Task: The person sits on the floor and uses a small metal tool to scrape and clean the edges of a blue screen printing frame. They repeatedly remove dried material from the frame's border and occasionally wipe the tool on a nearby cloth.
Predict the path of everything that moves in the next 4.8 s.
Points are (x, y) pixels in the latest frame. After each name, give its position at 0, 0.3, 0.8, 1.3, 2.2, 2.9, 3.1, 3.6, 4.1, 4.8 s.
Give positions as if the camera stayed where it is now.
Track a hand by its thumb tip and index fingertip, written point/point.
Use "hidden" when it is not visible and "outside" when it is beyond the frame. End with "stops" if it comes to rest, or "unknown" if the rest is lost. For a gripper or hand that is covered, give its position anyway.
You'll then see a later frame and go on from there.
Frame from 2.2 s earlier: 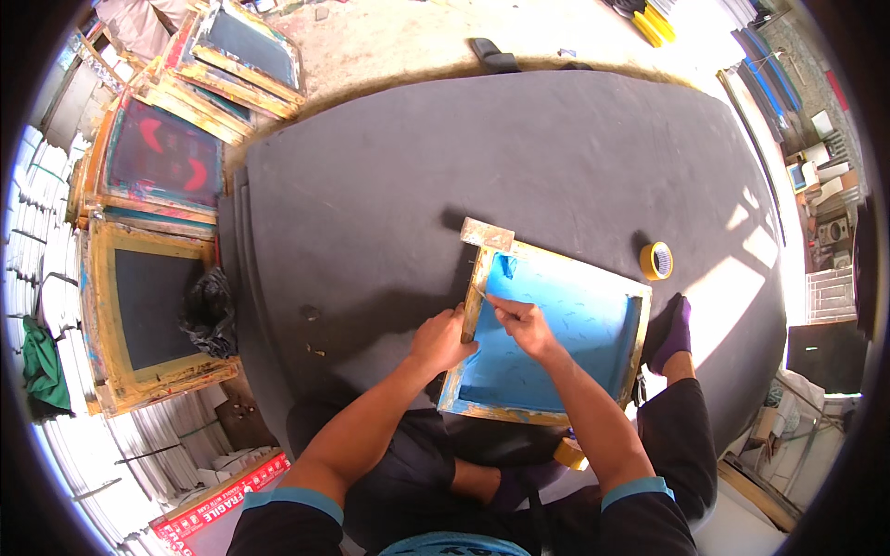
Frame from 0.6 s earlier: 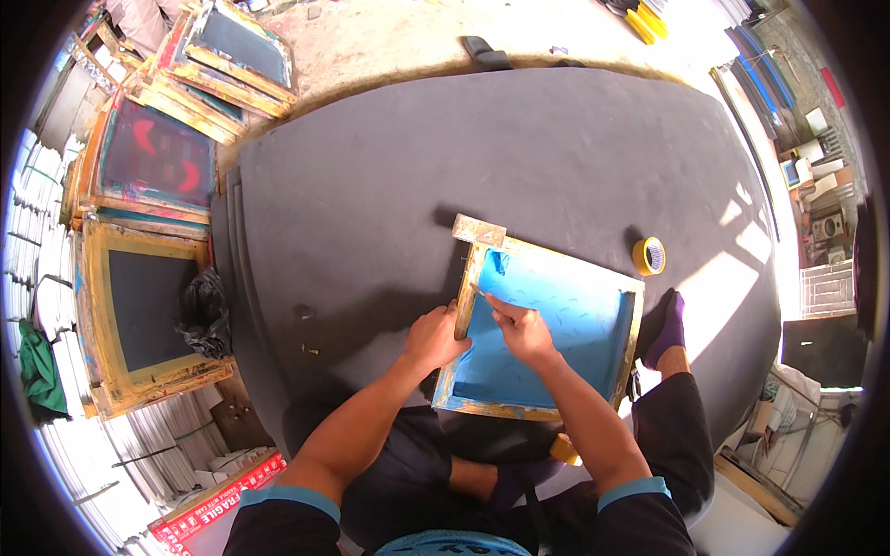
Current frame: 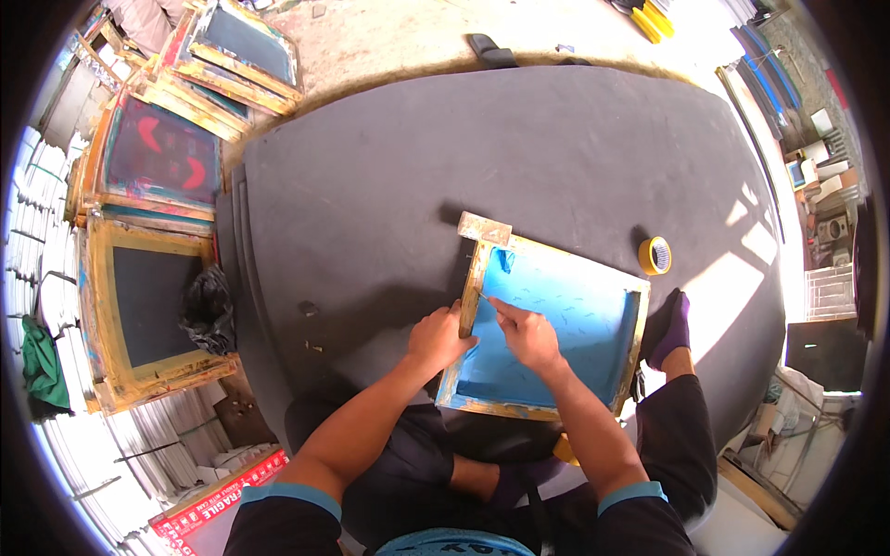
left hand: (475, 340)/(461, 306) (476, 337)/(458, 315) (475, 336)/(456, 319) (472, 336)/(455, 316) (474, 335)/(458, 316) (473, 336)/(457, 318) (473, 334)/(459, 316) (473, 334)/(458, 320) (477, 337)/(452, 330) (472, 338)/(453, 335)

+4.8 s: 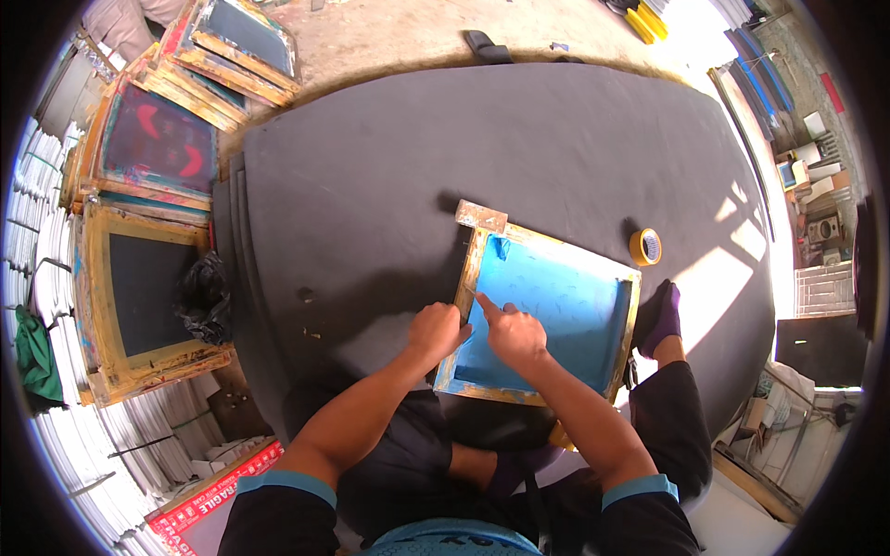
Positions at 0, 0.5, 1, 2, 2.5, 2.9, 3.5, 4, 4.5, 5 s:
left hand: (469, 331)/(450, 329) (473, 331)/(448, 327) (475, 338)/(448, 336) (472, 337)/(450, 333) (473, 341)/(449, 335) (469, 342)/(451, 336) (469, 341)/(449, 335) (469, 346)/(448, 336) stops

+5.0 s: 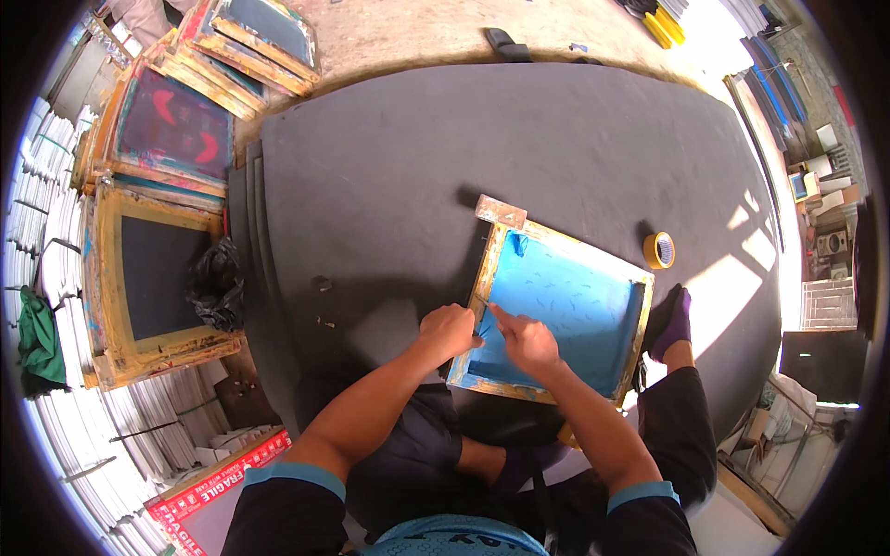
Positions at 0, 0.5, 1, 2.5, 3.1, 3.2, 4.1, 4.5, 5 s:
small metal scraping tool: (492, 310) (502, 313) (494, 310) (488, 317) (492, 315) (484, 314) (503, 324) (492, 322) (476, 327)
left hand: (480, 345)/(460, 334) (481, 346)/(460, 334) (482, 348)/(457, 336) (473, 356)/(450, 347) (474, 353)/(452, 343) (469, 353)/(447, 344) (465, 355)/(449, 325) (463, 354)/(442, 323) (453, 353)/(435, 326)
right hand: (501, 322)/(492, 307) (504, 319)/(498, 300) (508, 330)/(498, 308) (496, 334)/(490, 310) (494, 323)/(486, 303) (488, 324)/(481, 304) (501, 338)/(507, 317) (494, 344)/(494, 321) (480, 343)/(475, 321)

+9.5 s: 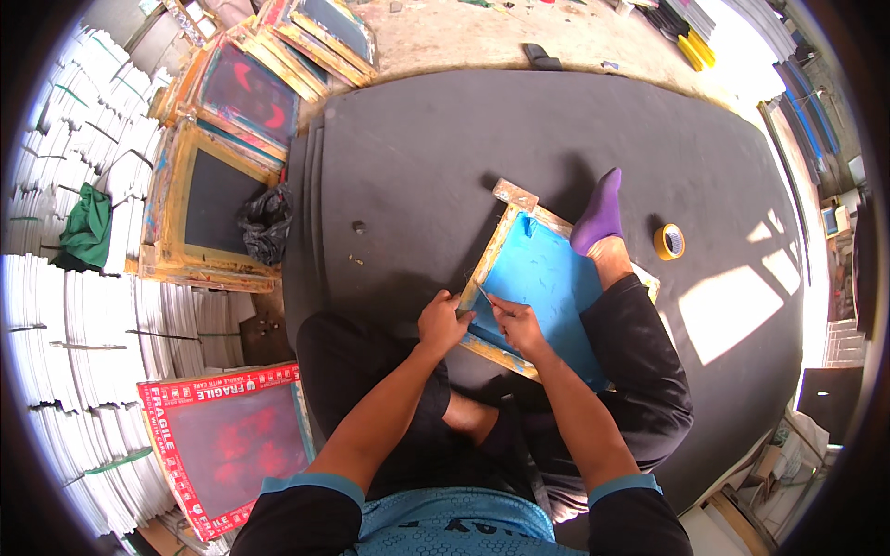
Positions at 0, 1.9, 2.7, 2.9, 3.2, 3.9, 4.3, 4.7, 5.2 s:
left hand: (474, 315)/(464, 295) (473, 319)/(463, 297) (475, 316)/(464, 296) (473, 317)/(461, 301) (472, 320)/(459, 304) (473, 320)/(459, 304) (471, 320)/(458, 305) (467, 327)/(452, 313) (468, 329)/(455, 319)
right hand: (495, 309)/(490, 296) (496, 297)/(486, 292) (500, 314)/(495, 293) (491, 323)/(486, 302) (489, 320)/(484, 299) (491, 319)/(483, 297) (486, 306)/(478, 300) (487, 327)/(483, 309) (488, 333)/(484, 306)

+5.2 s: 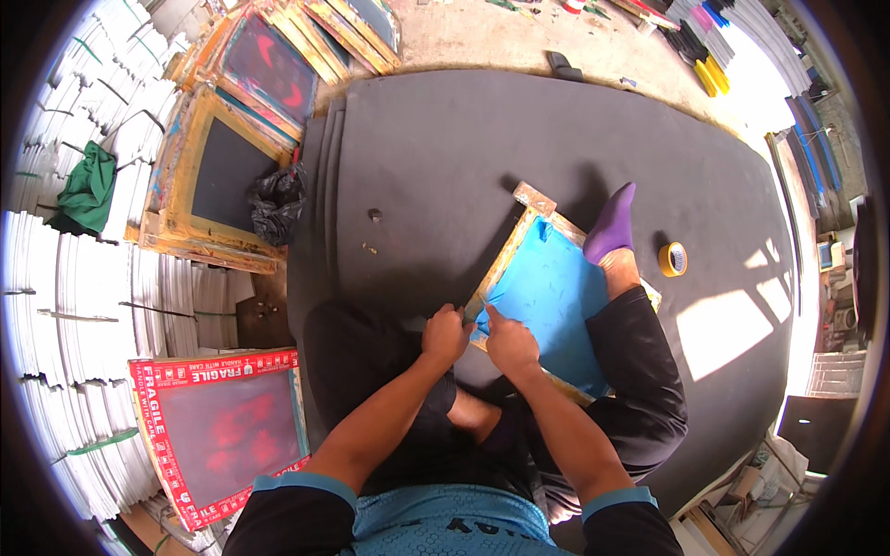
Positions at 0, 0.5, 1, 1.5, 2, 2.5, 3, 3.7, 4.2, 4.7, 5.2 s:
small metal scraping tool: (488, 307) (489, 315) (484, 312) (483, 312) (493, 315) (483, 320) (484, 321) (478, 326) stops
left hand: (475, 327)/(461, 316) (470, 326)/(458, 314) (473, 324)/(454, 315) (473, 325)/(456, 320) (473, 328)/(456, 322) (470, 330)/(450, 329) (470, 331)/(450, 326) stops
right hand: (494, 332)/(492, 305) (493, 312)/(484, 304) (491, 333)/(487, 312) (489, 332)/(486, 313) (493, 322)/(489, 306) (490, 340)/(487, 318) (486, 334)/(484, 315) (485, 343)/(481, 326) (484, 346)/(483, 330) (484, 336)/(481, 318) (486, 346)/(484, 328)

